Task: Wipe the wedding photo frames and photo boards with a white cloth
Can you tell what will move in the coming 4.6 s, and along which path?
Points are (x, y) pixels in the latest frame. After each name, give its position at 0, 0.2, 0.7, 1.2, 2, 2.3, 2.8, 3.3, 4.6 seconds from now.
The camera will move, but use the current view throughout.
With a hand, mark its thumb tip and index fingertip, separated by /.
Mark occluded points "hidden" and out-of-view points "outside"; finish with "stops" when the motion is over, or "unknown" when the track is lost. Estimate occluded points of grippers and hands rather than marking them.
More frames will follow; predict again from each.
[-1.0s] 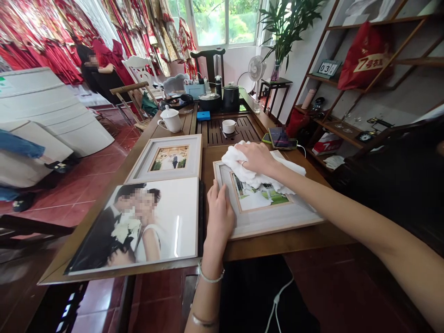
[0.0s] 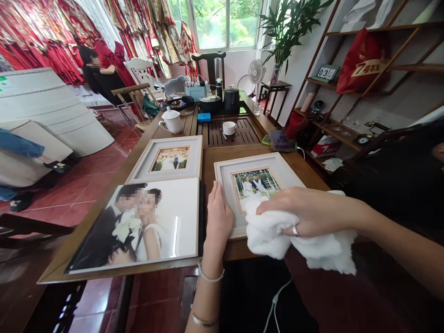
white cloth: (275, 209) (281, 219) (268, 178) (248, 169) (269, 211) (289, 240) (322, 195) (283, 158) (295, 179)
left hand: (220, 199)/(221, 181) (221, 199)/(222, 182) (220, 196)/(223, 182) (221, 200)/(223, 181) (221, 188)/(225, 182) (226, 194)/(227, 184) (227, 196)/(230, 184) (223, 199)/(231, 186) (222, 199)/(231, 188)

